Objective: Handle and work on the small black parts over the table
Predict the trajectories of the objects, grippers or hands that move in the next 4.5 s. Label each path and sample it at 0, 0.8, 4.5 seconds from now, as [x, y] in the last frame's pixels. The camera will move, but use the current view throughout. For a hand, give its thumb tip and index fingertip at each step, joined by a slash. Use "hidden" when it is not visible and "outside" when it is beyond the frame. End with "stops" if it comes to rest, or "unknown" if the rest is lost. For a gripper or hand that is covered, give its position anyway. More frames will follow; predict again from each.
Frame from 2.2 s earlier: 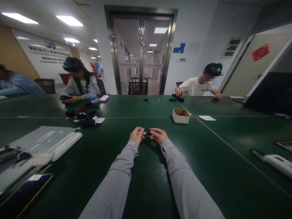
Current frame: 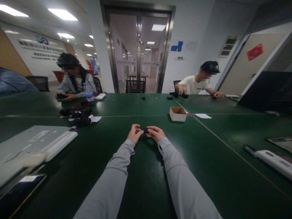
small black part with white label: [146, 131] [145, 131] [139, 132]
right hand: [147, 130]/[148, 127] [147, 130]/[147, 127] [141, 132]/[140, 132]

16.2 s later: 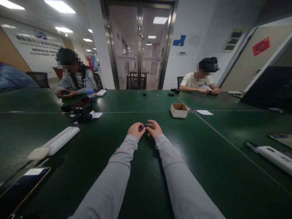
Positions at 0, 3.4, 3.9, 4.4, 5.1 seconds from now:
small black part with white label: [143, 127] [136, 129] [139, 123] [141, 123] [142, 124]
left hand: [145, 128]/[144, 127] [142, 129]/[139, 128] [139, 121]/[139, 121] [143, 123]/[142, 121] [140, 123]/[139, 123]

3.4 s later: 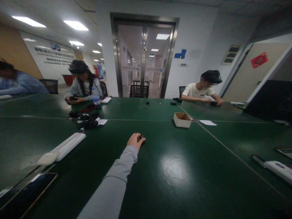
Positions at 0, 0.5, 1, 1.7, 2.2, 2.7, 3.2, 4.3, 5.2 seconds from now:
small black part with white label: [140, 137] [144, 132] [146, 131] stops
left hand: [146, 137]/[143, 137] [143, 130]/[143, 130] [147, 132]/[146, 130] [145, 131]/[144, 132] [144, 132]/[143, 132] [144, 131]/[143, 133] [144, 130]/[143, 136] [139, 130]/[140, 138] [144, 132]/[144, 132]

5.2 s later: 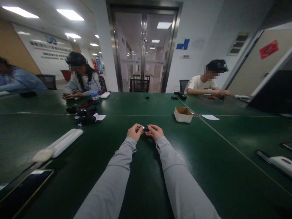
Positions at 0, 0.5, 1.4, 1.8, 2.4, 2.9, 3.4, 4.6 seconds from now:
left hand: [143, 127]/[143, 127] [142, 126]/[141, 130] [140, 124]/[140, 132] [143, 126]/[142, 131] [145, 130]/[144, 127] [144, 130]/[144, 127] [143, 127]/[141, 130] [139, 124]/[138, 134]

